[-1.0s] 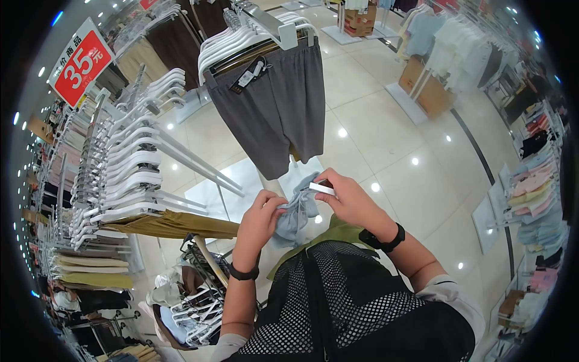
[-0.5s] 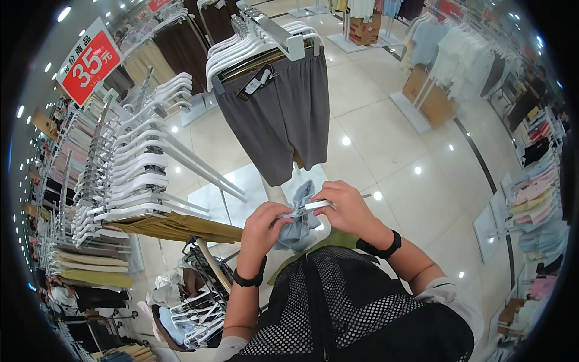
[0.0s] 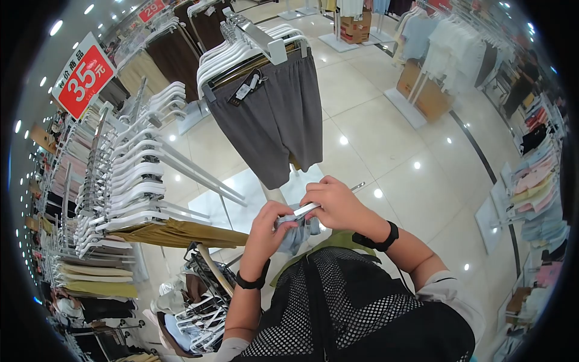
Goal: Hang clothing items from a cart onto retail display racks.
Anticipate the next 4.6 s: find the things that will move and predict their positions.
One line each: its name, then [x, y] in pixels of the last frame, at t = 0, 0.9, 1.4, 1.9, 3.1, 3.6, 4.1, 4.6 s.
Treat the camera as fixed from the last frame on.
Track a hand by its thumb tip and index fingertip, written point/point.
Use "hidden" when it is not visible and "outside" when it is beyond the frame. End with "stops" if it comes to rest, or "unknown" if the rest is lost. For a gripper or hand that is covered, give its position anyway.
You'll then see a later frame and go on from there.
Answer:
light blue denim shorts: [297, 234] [281, 247] [277, 249] [314, 235] [348, 218] [337, 228] [337, 216] [368, 184]
white clip hanger: [306, 210] [296, 210] [272, 206] [315, 210] [328, 219] [323, 220] [328, 193] [351, 165]
left hand: [294, 219]/[292, 203] [261, 241]/[250, 221] [224, 246]/[218, 233] [269, 243]/[267, 233] [327, 224]/[326, 214] [320, 227]/[316, 223] [326, 208]/[314, 190] [298, 205]/[292, 185]
right hand: [309, 213]/[305, 203] [279, 203]/[272, 187] [314, 216]/[308, 212] [354, 208]/[351, 200] [340, 224]/[338, 216] [333, 216]/[335, 211] [331, 205]/[331, 196] [406, 148]/[400, 143]

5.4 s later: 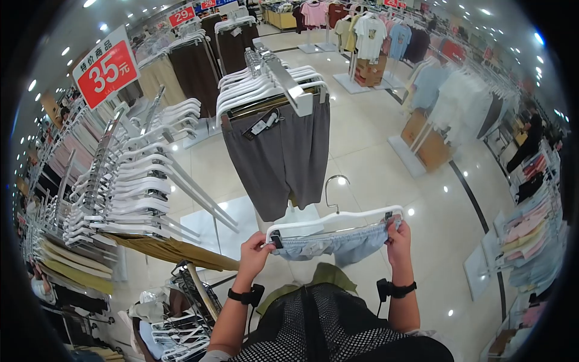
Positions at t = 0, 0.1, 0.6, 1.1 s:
light blue denim shorts: [333, 246] [328, 246] [318, 240] [283, 245]
white clip hanger: [335, 218] [331, 217] [313, 222] [293, 237]
left hand: [276, 243]/[274, 235] [270, 242]/[269, 236] [281, 268]/[286, 249] [310, 268]/[315, 252]
right hand: [391, 217]/[387, 219] [388, 219]/[384, 222] [355, 212]/[362, 198] [309, 256]/[304, 247]

